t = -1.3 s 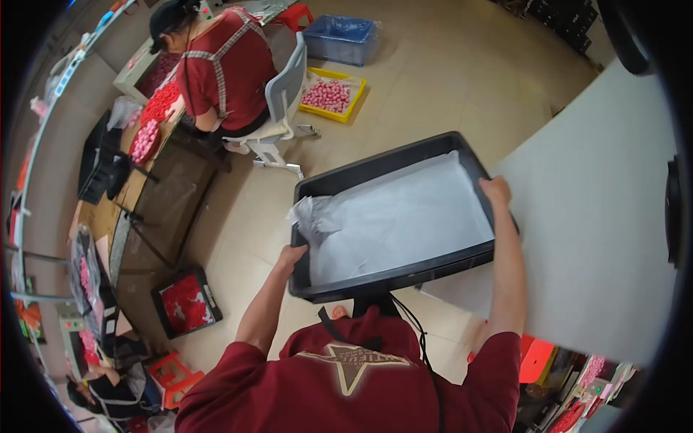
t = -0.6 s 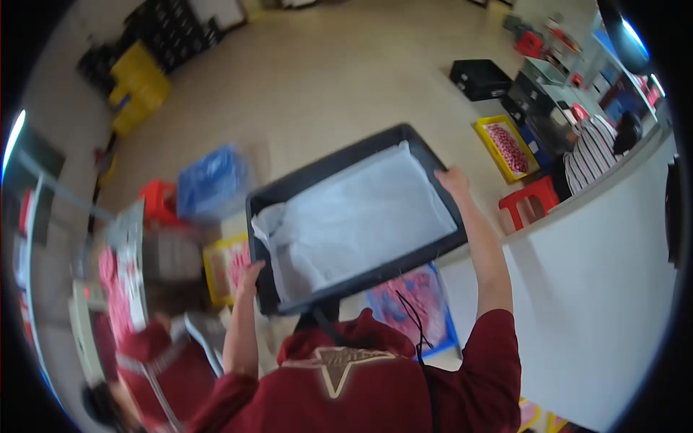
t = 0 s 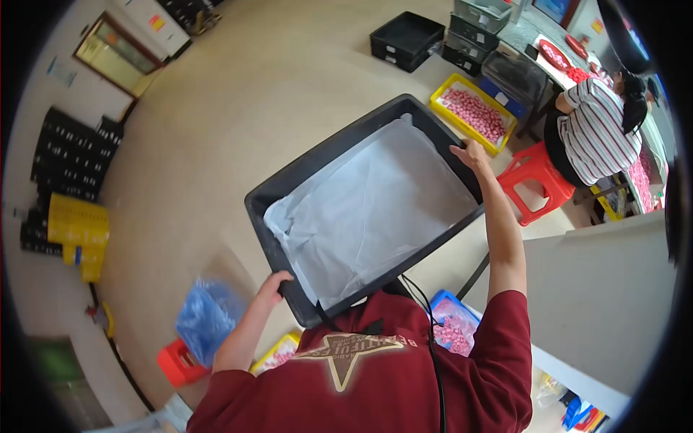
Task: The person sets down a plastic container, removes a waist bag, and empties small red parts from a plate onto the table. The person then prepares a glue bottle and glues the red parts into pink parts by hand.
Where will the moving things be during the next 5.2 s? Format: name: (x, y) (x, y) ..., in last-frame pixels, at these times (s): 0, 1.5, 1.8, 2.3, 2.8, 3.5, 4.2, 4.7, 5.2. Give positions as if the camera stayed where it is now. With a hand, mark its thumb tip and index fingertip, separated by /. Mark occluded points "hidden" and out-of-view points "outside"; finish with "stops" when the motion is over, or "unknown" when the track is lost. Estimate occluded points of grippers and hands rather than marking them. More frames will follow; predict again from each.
black plastic container with white liner: (366, 208) (406, 25) (409, 30) (409, 30) (409, 30) (409, 30) (409, 30) (409, 30) hidden
left hand: (291, 277)/(293, 274) (394, 40)/(392, 42) (393, 42)/(388, 54) (401, 49)/(400, 51) (406, 69)/(405, 73) (560, 95)/(557, 103) (612, 151)/(607, 158) (621, 176)/(617, 178) (637, 217)/(634, 220)
right hand: (451, 149)/(460, 147) (399, 46)/(399, 54) (393, 40)/(392, 46) (370, 68)/(369, 76) (408, 116)/(407, 123) (562, 145)/(557, 148) (616, 159)/(613, 162) (631, 178)/(627, 182) (646, 217)/(643, 220)

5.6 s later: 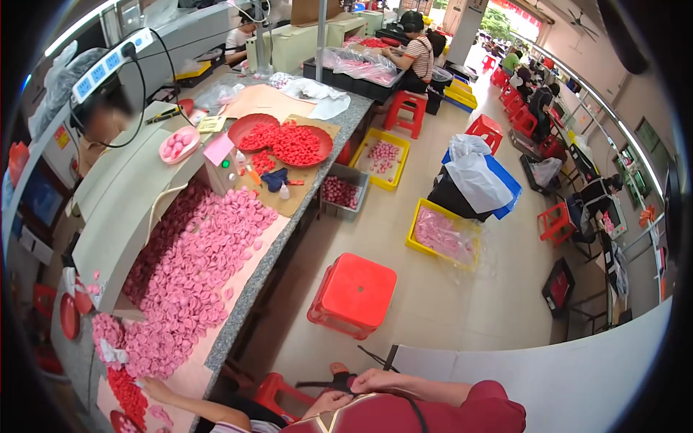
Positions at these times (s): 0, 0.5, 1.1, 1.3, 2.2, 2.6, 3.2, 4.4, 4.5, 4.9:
black waist bag: hidden hidden hidden hidden hidden hidden hidden (318, 202) (333, 193) (336, 169)
left hand: (350, 394)/(352, 399) (310, 358)/(313, 360) (286, 323)/(291, 328) (285, 306)/(285, 303) (281, 236)/(284, 234) (276, 229)/(276, 225) (282, 218)/(286, 218) (291, 224)/(291, 220) (256, 225)/(258, 227) (266, 338)/(273, 345)
right hand: (350, 390)/(354, 395) (316, 351)/(329, 355) (303, 321)/(292, 317) (293, 296)/(291, 291) (285, 215)/(281, 209) (282, 220)/(287, 220) (287, 195)/(296, 194) (303, 192)/(309, 199) (315, 170)/(316, 180) (361, 131)/(354, 139)

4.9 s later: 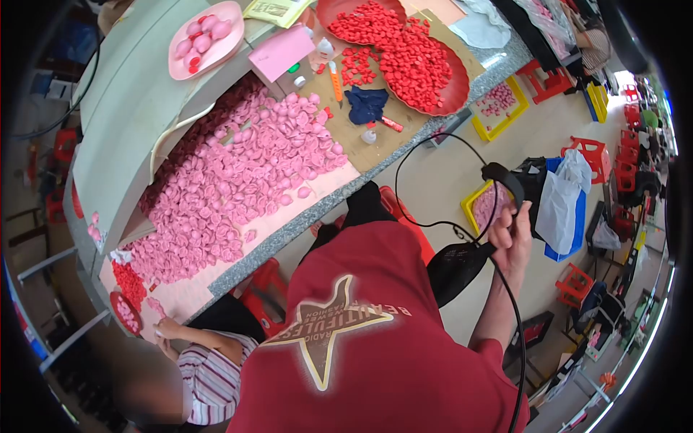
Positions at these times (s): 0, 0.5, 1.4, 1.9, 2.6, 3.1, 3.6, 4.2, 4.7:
black waist bag: (457, 268) (517, 172) outside (503, 10) (463, 14) (463, 21) stops
dark blue cloth: (366, 104) (366, 104) (366, 104) (366, 104) (366, 104) (366, 104) (366, 104) (354, 77) (443, 14)
left hand: (275, 305)/(279, 311) (269, 302)/(272, 306) (478, 21)/outside outside (490, 17)/(494, 10) (408, 92)/(409, 85) (349, 122)/(349, 113) (350, 191)/(352, 183) (348, 236)/(346, 233)
right hand: (531, 202)/(513, 207) (626, 153)/(618, 150) outside (558, 19)/(552, 15) (511, 56)/(514, 68) (488, 105)/(488, 110) (403, 87)/(397, 75) (358, 72)/(355, 63) (452, 16)/(453, 7)

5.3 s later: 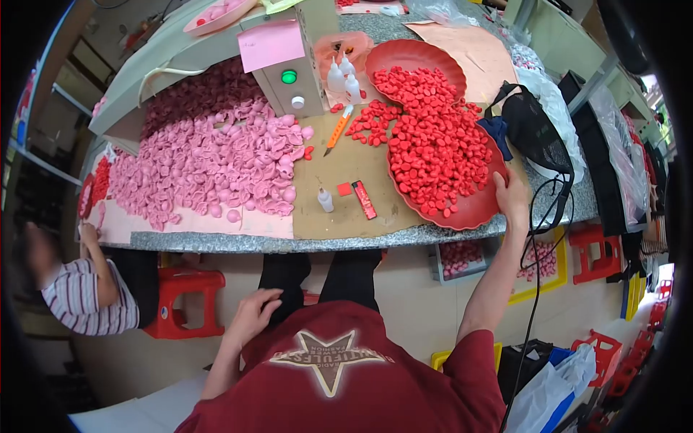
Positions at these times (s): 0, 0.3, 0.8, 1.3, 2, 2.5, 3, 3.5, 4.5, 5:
red scalloped plate: (448, 173) (448, 173) (447, 173) (461, 171) (454, 85) (447, 75) (453, 124) (425, 157) (378, 113) (367, 120)
heap of small red parts: (437, 159) (438, 158) (447, 159) (456, 160) (450, 79) (439, 65) (438, 106) (402, 157) (343, 142) (335, 146)
orange utility knife: (339, 129) (339, 129) (339, 129) (339, 129) (339, 129) (339, 129) (339, 129) (325, 109) (318, 197) (288, 200)
small white glue bottle: (325, 200) (325, 200) (325, 200) (325, 200) (325, 200) (325, 200) (325, 200) (325, 200) (316, 211) (292, 211)
left hand: (278, 303)/(278, 292) (290, 223)/(289, 202) (419, 172)/(402, 109) (437, 171)/(408, 115) (419, 56)/(393, 64) (407, 52)/(396, 65) (378, 74)/(381, 83) (322, 120)/(319, 120) (306, 217)/(298, 205) (276, 221)/(274, 204)
right hand: (500, 173)/(506, 170) (497, 180)/(500, 177) (490, 139)/(503, 148) (512, 150)/(511, 147) (499, 69)/(501, 76) (502, 69)/(505, 76) (510, 109)/(506, 105) (459, 100)/(460, 95) (373, 52)/(368, 49) (363, 50)/(363, 46)

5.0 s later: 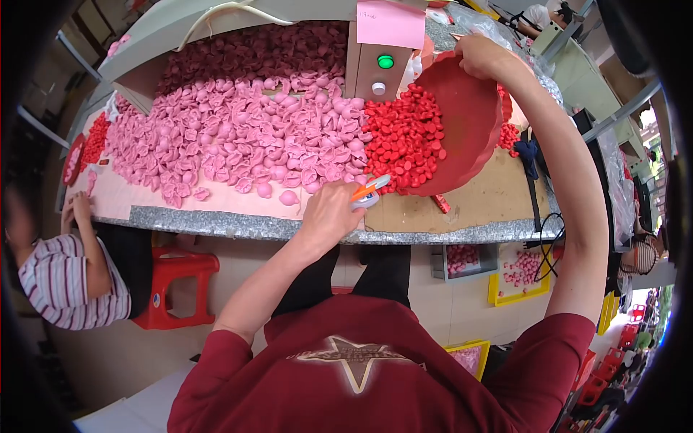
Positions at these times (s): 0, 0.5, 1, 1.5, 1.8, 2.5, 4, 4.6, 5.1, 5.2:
red scalloped plate: (449, 124) (466, 120) (522, 141) (560, 183) (556, 131) (541, 113) stops
heap of small red parts: (403, 141) (408, 141) (408, 141) (408, 141) (408, 141) (408, 141) (408, 141) (418, 141) (421, 132) (421, 132)
orange utility knife: (369, 188) (387, 185) (393, 188) (425, 201) (447, 188) (444, 185) (419, 198) (399, 197) (381, 197) (381, 196)
small white glue bottle: (367, 200) (384, 198) (388, 201) (416, 212) (438, 200) (439, 196) (415, 210) (398, 210) (383, 209) (383, 208)
left hand: (358, 210)/(356, 191) (376, 207)/(374, 188) (387, 210)/(385, 188) (421, 222)/(418, 199) (441, 209)/(440, 185) (443, 204)/(439, 180) (419, 217)/(416, 192) unknown
right hand: (467, 63)/(463, 58) (455, 49)/(454, 47) (577, 112)/(577, 110) (578, 220)/(578, 218) (582, 158)/(579, 160) (521, 128)/(520, 123) (493, 120)/(489, 130) (469, 129)/(472, 127) (433, 100)/(427, 92) (431, 102)/(429, 96)

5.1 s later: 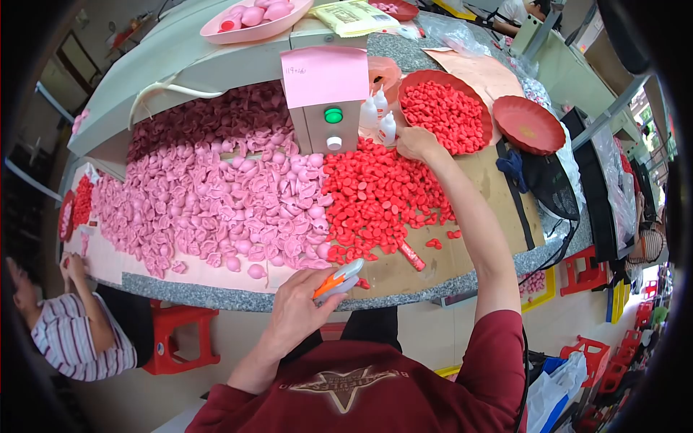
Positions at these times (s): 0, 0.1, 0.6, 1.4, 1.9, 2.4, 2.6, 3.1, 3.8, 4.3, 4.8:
heap of small red parts: (379, 197) (379, 197) (379, 205) (380, 210) (382, 211) (392, 202) stops
orange utility knife: (337, 279) (336, 279) (337, 280) (333, 285) (337, 291) (334, 285) (328, 282) (318, 281) (429, 269) (463, 291) (485, 208)
small white glue bottle: (343, 286) (343, 285) (343, 286) (339, 291) (342, 298) (340, 291) (335, 289) (324, 289) (416, 266) (473, 247) (513, 213)
red lighter: (412, 255) (412, 255) (412, 255) (412, 255) (412, 255) (412, 255) (412, 255) (412, 255) (476, 242) (503, 248) (503, 248)
left hand: (342, 297)/(334, 270) (340, 296)/(333, 269) (341, 296)/(336, 269) (336, 300)/(330, 275) (340, 308)/(334, 283) (337, 301)/(331, 276) (333, 299)/(325, 273) (323, 299)/(316, 275) (406, 267)/(414, 252) (449, 274)/(466, 261) (480, 199)/(487, 200)
right hand: (402, 138)/(396, 129) (400, 141)/(398, 133) (404, 163)/(403, 162) (409, 154)/(414, 155) (424, 163)/(427, 155) (438, 123)/(439, 106) (440, 115)/(441, 98) (449, 192)/(463, 178) (479, 245)/(486, 237) (465, 259)/(458, 245) (503, 217)/(505, 211)

